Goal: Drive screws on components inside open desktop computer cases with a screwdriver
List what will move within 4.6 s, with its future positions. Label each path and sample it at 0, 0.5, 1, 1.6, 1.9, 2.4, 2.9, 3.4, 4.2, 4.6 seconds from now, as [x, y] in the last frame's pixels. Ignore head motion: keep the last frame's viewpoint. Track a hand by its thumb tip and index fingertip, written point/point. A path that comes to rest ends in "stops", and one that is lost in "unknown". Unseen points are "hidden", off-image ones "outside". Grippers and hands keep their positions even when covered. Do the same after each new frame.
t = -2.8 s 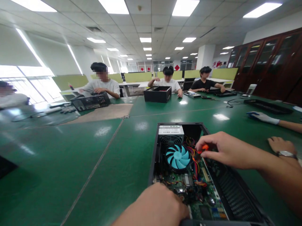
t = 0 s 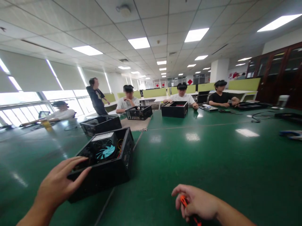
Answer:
orange and black screwdriver: [188, 207] [179, 198] [186, 208] [184, 199] [186, 201] [189, 204] [186, 203] [180, 203] [181, 203] [184, 210]
black computer case with teal fan: [100, 162] [72, 158] stops
left hand: [92, 169]/[89, 160] [171, 172]/[172, 171] [174, 174]/[173, 173] [173, 175]/[174, 175] [172, 172]/[172, 174] [174, 174]/[173, 177] [175, 176]/[173, 181] [174, 178]/[172, 184] stops
right hand: [188, 218]/[173, 198] [179, 209]/[169, 196] [178, 209]/[169, 195] [178, 198]/[169, 197] [178, 200]/[169, 199] [180, 199]/[171, 203] [178, 207]/[169, 200] [177, 218]/[169, 205] [177, 217]/[168, 206] [179, 220]/[168, 207]

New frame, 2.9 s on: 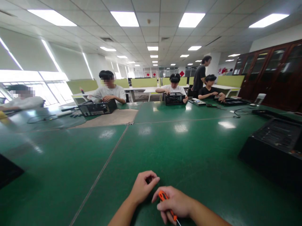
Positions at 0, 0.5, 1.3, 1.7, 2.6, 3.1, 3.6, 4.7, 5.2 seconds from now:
orange and black screwdriver: [168, 205] [162, 205] [163, 206] [166, 213] outside [240, 215] [239, 195] [197, 178] [195, 178]
black computer case with red card: [277, 154] [277, 154] [277, 154] [277, 154] [196, 143] [190, 166] [180, 196] [179, 193] [175, 195]
left hand: [159, 178]/[157, 183] [158, 179]/[156, 185] [159, 182]/[157, 187] [159, 181]/[157, 188] [180, 163]/[181, 157] outside [183, 208]/[176, 185] [172, 220]/[179, 201] unknown
right hand: [159, 212]/[151, 203] [158, 222]/[151, 208] [159, 222]/[150, 210] [160, 224]/[149, 212] [276, 153]/[263, 144] [250, 123]/[233, 122] [255, 207]/[238, 186] [200, 181]/[190, 178] [191, 184]/[197, 184]

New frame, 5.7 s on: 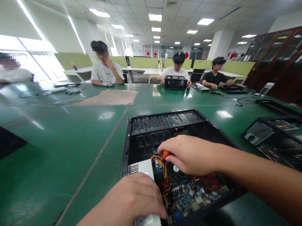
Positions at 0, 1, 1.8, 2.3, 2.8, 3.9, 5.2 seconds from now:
orange and black screwdriver: [165, 156] hidden [169, 185] hidden hidden hidden [175, 142]
black computer case with red card: [177, 166] [177, 158] [13, 148] stops
black computer case with dark fan and green RAM stick: [276, 141] [276, 141] [276, 141] [276, 141] [276, 141] [192, 162] [185, 164]
right hand: [168, 159]/[161, 157] [233, 152]/[222, 144] [156, 188]/[148, 185] unknown

